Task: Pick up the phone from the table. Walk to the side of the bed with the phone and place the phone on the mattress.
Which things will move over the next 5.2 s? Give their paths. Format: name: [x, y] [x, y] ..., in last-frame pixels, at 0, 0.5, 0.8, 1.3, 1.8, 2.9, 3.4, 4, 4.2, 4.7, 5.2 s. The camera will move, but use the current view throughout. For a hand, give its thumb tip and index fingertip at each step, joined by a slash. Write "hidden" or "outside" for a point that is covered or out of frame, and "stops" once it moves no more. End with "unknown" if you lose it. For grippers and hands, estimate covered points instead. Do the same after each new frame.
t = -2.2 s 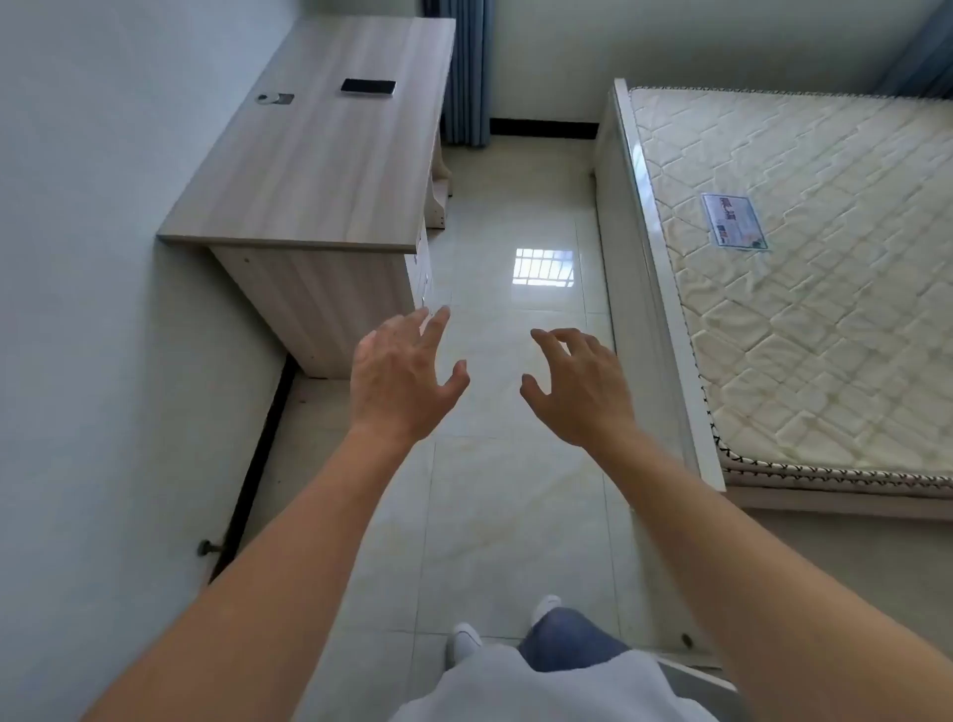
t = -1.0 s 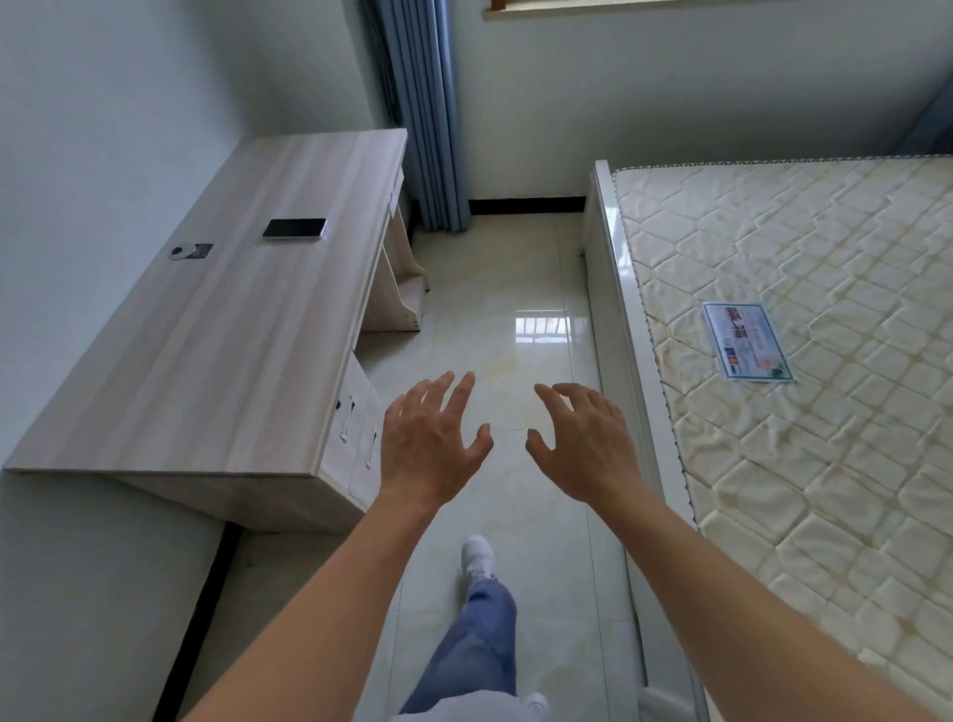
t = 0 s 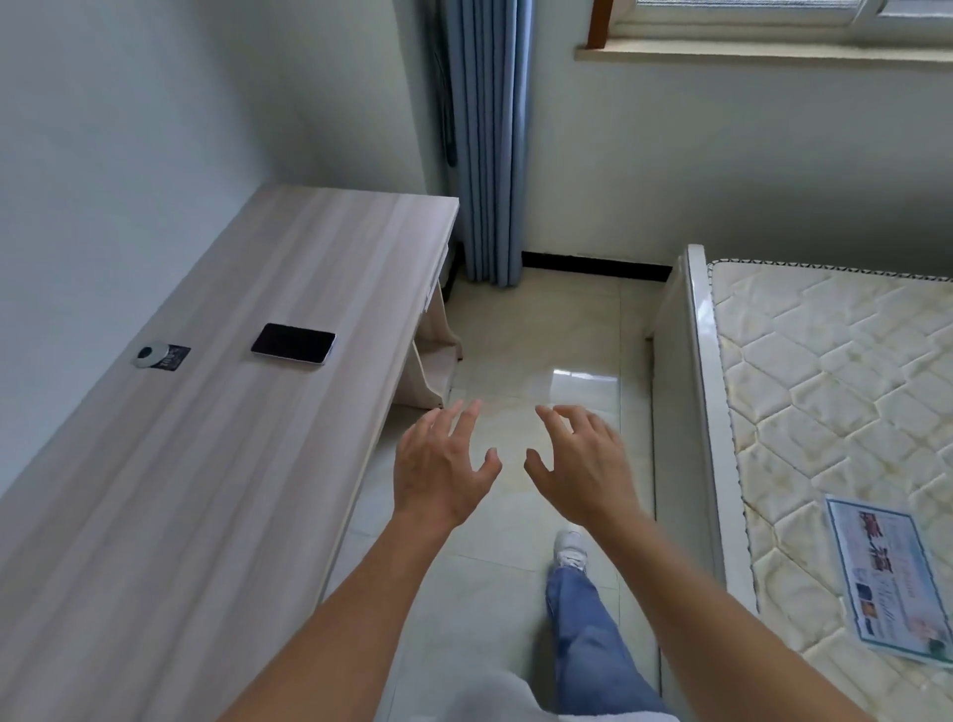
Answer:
black smartphone: [293, 344] [293, 344] [293, 344] [293, 344] [293, 344] [291, 338] [270, 286] [257, 284] [266, 310] [336, 366] [428, 475]
left hand: [491, 449]/[471, 405] [469, 311]/[437, 288] [410, 306]/[373, 295] [298, 317]/[266, 327] [275, 327]/[257, 360] [295, 326]/[281, 346] [260, 276]/[253, 288] [239, 281]/[237, 287] [247, 309]/[244, 315] [317, 374]/[314, 383] [417, 493]/[422, 505]
right hand: [527, 453]/[542, 412] [511, 300]/[509, 272] [447, 295]/[436, 271] [338, 270]/[324, 253] [318, 292]/[303, 281] [344, 319]/[312, 304] [280, 251]/[283, 270] [279, 272]/[284, 277] [286, 296]/[291, 301] [345, 345]/[352, 345] [420, 445]/[424, 447]

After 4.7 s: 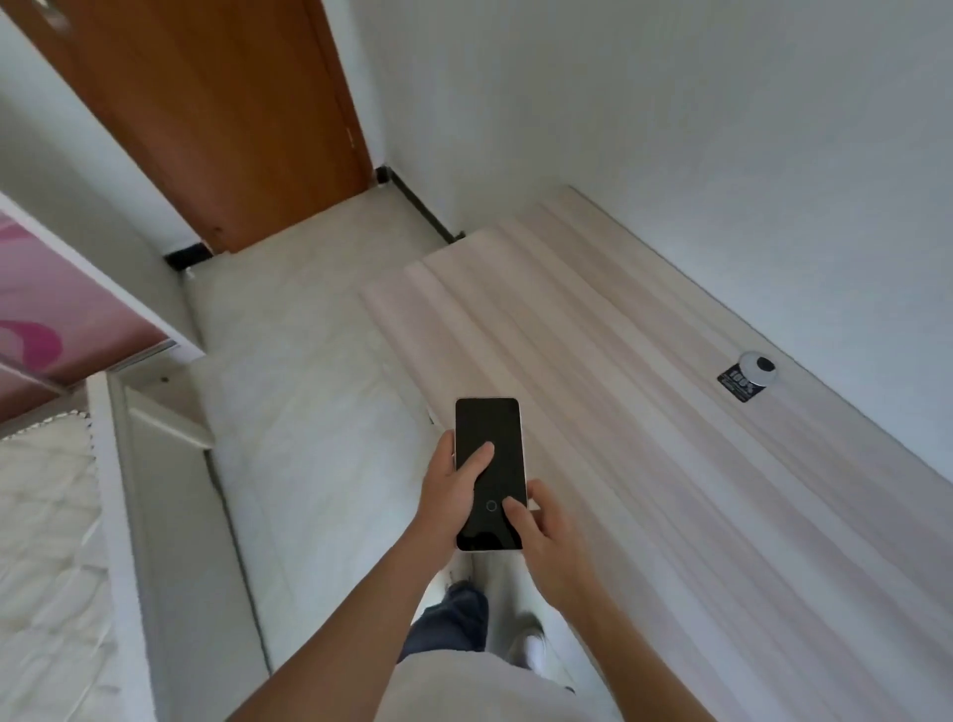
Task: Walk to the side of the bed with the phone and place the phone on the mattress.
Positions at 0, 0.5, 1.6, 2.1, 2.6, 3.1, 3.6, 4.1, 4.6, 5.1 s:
black smartphone: [490, 473] [314, 467] [120, 259] [52, 205] outside outside outside outside outside outside
left hand: [491, 448]/[488, 441] [301, 442]/[300, 444] [106, 245]/[109, 248] [33, 194]/[30, 197] outside outside outside outside outside outside
right hand: [507, 500]/[502, 508] [334, 480]/[336, 484] [132, 256]/[134, 258] [69, 200]/[75, 192] outside outside outside outside outside outside

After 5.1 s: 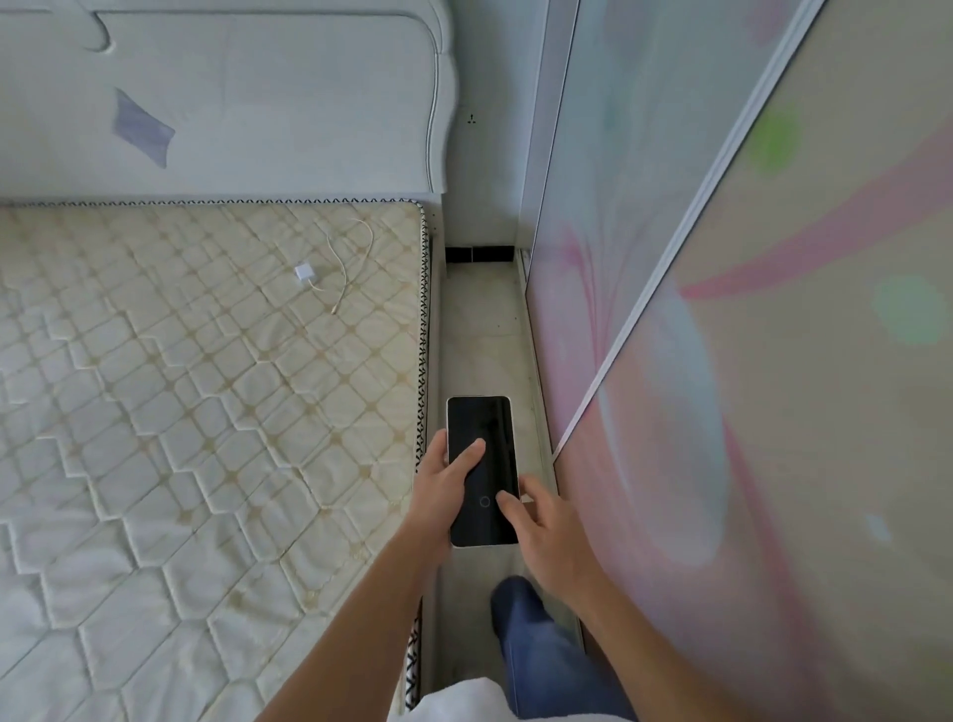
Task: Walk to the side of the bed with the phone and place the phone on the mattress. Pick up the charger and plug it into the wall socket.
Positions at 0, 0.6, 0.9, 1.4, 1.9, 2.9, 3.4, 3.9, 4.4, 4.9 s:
black smartphone: [482, 469] [506, 259] [507, 219] [472, 136] [447, 93] [346, 106] [344, 183] [351, 224] [345, 233] [335, 235]
left hand: [480, 446]/[480, 442] [503, 260]/[501, 259] [506, 224]/[504, 223] [474, 144]/[473, 143] [449, 104]/[449, 104] [341, 114]/[335, 119] [347, 193]/[339, 191] [352, 233]/[348, 236] [344, 238]/[335, 243] [350, 252]/[337, 247]
right hand: [503, 496]/[509, 511] [522, 281]/[530, 287] [520, 242]/[522, 242] [484, 158]/[479, 160] [458, 113]/[452, 115] [360, 121]/[375, 123] [360, 193]/[375, 189] [364, 226]/[374, 230] [380, 240]/[372, 232] [381, 240]/[371, 229]

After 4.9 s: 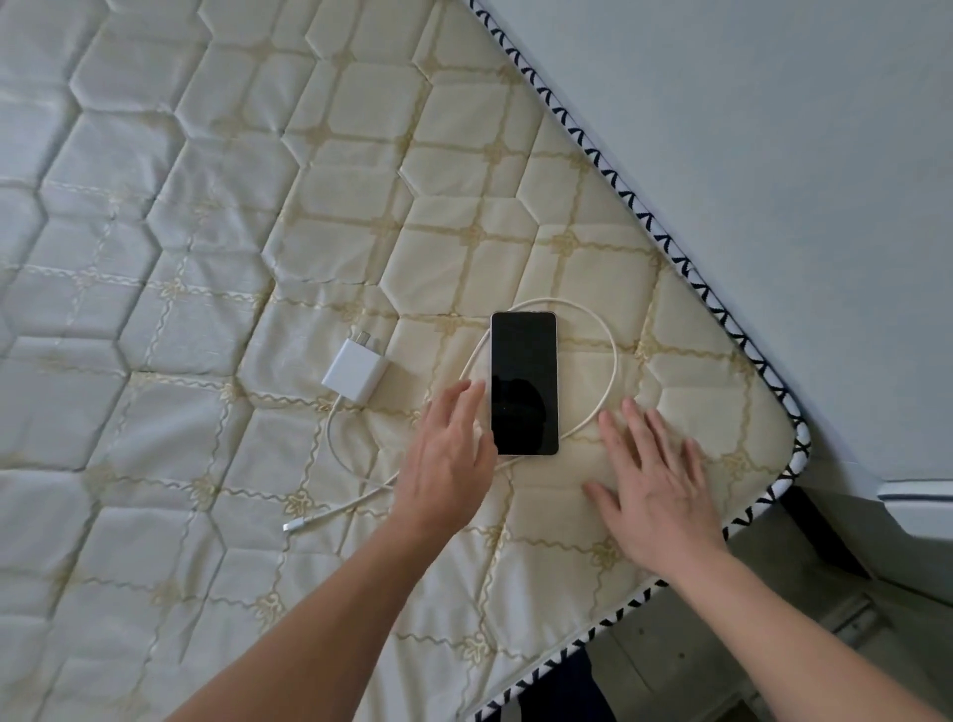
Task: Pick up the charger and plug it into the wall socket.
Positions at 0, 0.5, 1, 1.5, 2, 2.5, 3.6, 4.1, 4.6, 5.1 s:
white charger plug: [354, 371] [354, 371] [328, 364] [314, 249] outside [608, 392] outside outside outside outside
white charging cable: [573, 304] [573, 304] [573, 304] [442, 426] [453, 271] [499, 489] [801, 663] [914, 567] [904, 540] [941, 554]
left hand: [483, 435]/[479, 385] [300, 463]/[276, 399] [309, 470]/[279, 395] [311, 459]/[279, 390] [469, 407]/[458, 336] [379, 382]/[392, 353] outside unknown
right hand: [590, 476]/[614, 408] [379, 416]/[410, 371] [278, 382]/[369, 331] [279, 277]/[329, 235] [414, 28]/outside [596, 410]/[595, 382] outside outside outside outside

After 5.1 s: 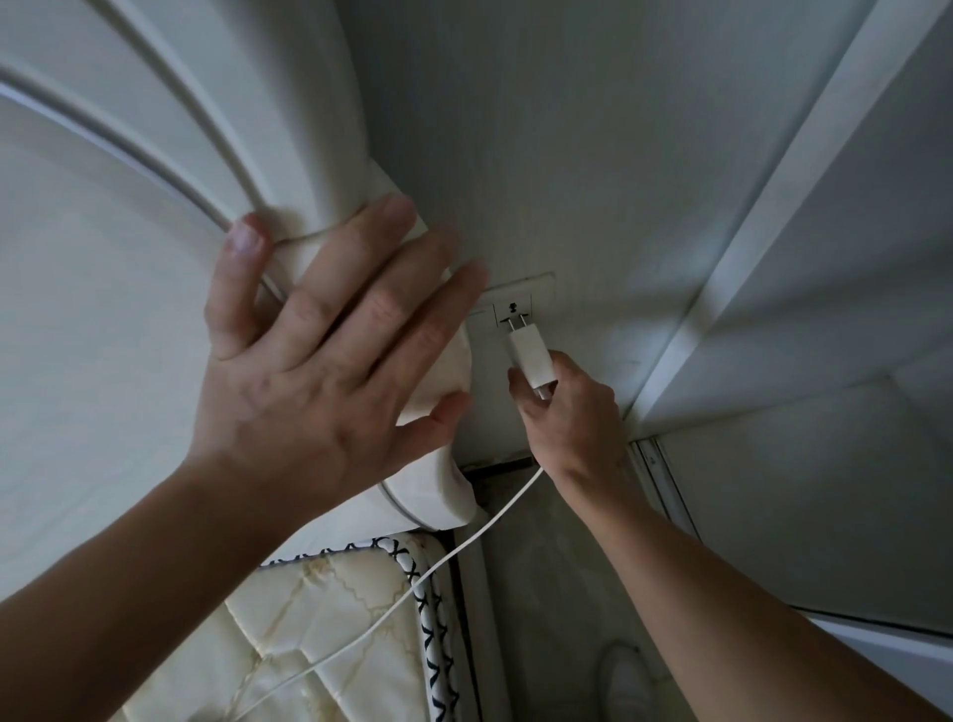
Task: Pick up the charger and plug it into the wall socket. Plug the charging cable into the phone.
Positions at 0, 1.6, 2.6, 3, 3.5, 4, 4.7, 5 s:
white charging cable: [410, 592] [410, 533] [392, 552] [382, 570] hidden hidden hidden hidden
left hand: [451, 361]/[444, 248] [454, 372]/[447, 250] [448, 366]/[439, 248] [447, 363]/[440, 253] [449, 584]/[400, 414] unknown
right hand: [513, 365]/[532, 361] [510, 352]/[513, 349] [500, 353]/[507, 357] [499, 352]/[506, 366] [537, 442]/[538, 372] outside/[399, 717] unknown

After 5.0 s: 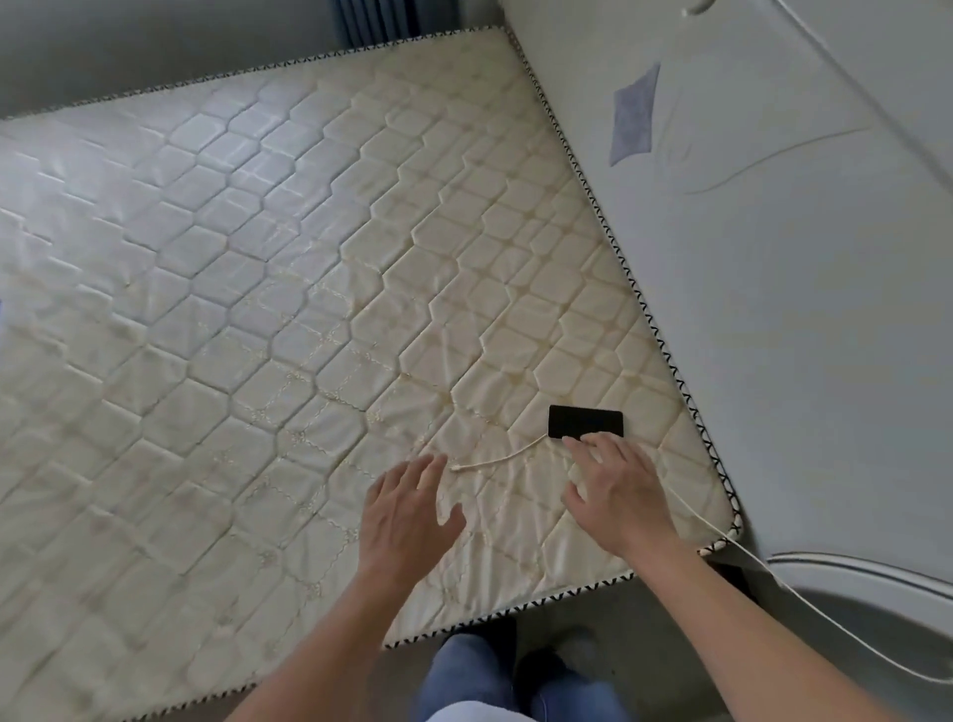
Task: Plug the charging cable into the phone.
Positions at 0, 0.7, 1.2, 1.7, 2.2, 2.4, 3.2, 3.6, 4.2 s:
black smartphone: [585, 423] [585, 423] [585, 423] [585, 423] [596, 431] [572, 419] [527, 443] [545, 412] [546, 407]
white charging cable: [707, 523] [623, 458] [629, 454] [663, 472] [669, 474] [657, 444] [638, 419] [667, 408] [662, 416]
left hand: [462, 509]/[440, 461] [438, 504]/[436, 462] [459, 463]/[456, 441] [566, 445]/[564, 410] [577, 450]/[579, 413] [567, 447]/[552, 407] [506, 479]/[544, 448] [538, 449]/[560, 412] [557, 431]/[568, 393]
right hand: [570, 490]/[570, 449] [479, 483]/[478, 469] [495, 485]/[501, 480] [586, 482]/[587, 482] [608, 473]/[610, 475] [605, 477]/[606, 478] [549, 491]/[552, 493] [578, 462]/[581, 465] [555, 456]/[556, 461]

